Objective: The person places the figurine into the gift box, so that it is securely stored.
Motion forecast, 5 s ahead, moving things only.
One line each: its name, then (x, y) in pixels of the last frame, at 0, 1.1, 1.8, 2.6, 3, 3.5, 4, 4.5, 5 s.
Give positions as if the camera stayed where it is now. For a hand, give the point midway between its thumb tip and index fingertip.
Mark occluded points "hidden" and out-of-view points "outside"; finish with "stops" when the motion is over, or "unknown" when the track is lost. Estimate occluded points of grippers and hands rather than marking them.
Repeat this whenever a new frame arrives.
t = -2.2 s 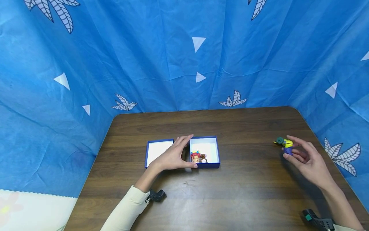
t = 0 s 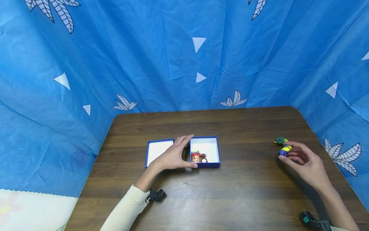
yellow minion figurine in blue outfit: (285, 151) (281, 149) (279, 150) (269, 149) (265, 149) (260, 148) (253, 148) (246, 148) (242, 149)
right hand: (288, 152) (287, 152) (285, 152) (274, 152) (270, 151) (263, 149) (257, 149) (250, 149) (245, 149)

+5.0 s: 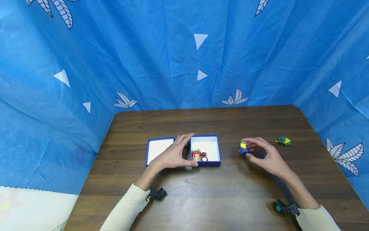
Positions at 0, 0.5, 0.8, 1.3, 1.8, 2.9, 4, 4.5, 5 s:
yellow minion figurine in blue outfit: (243, 148) (239, 148) (235, 147) (228, 148) (222, 147) (214, 145) (212, 148) (211, 150) (211, 152)
right hand: (246, 148) (241, 148) (238, 148) (230, 149) (224, 147) (215, 146) (213, 150) (212, 151) (212, 153)

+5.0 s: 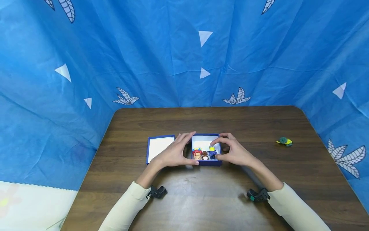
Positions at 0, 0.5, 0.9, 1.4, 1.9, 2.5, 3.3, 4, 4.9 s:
right hand: (213, 152) (214, 153) (213, 155) (213, 156) (212, 154) (227, 142) (276, 143) (294, 142) (289, 143)

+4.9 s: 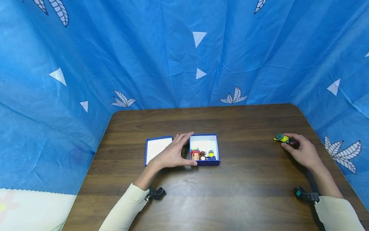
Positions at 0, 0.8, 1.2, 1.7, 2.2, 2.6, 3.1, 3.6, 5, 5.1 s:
yellow minion figurine with green base: (282, 138) (282, 138) (282, 137) (283, 134) (285, 133) (286, 134) (286, 134) (288, 134) stops
right hand: (286, 140) (287, 139) (286, 139) (288, 137) (290, 135) (289, 133) stops

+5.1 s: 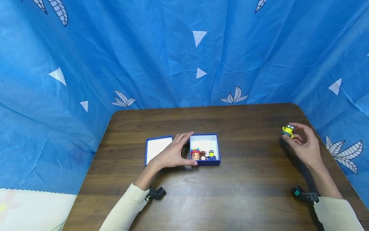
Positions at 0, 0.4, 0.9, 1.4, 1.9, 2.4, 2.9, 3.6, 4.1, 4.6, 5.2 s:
yellow minion figurine with green base: (288, 131) (287, 131) (284, 131) (281, 131) (273, 132) (268, 132) (262, 135) (254, 135) (249, 136) (242, 138) (235, 140)
right hand: (291, 132) (291, 131) (287, 132) (284, 132) (276, 133) (270, 133) (265, 136) (256, 136) (250, 137) (242, 139) (235, 141)

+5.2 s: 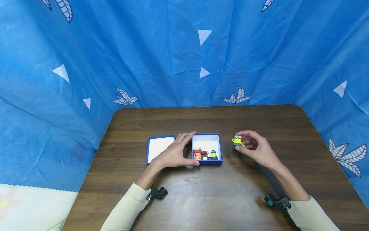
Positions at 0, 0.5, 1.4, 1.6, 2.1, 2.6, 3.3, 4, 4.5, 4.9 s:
yellow minion figurine with green base: (238, 141) (232, 139) (225, 139) (222, 139) (216, 140) (213, 139) (210, 141) (208, 143) stops
right hand: (238, 142) (233, 141) (225, 140) (223, 140) (217, 140) (213, 141) (209, 142) (207, 143) stops

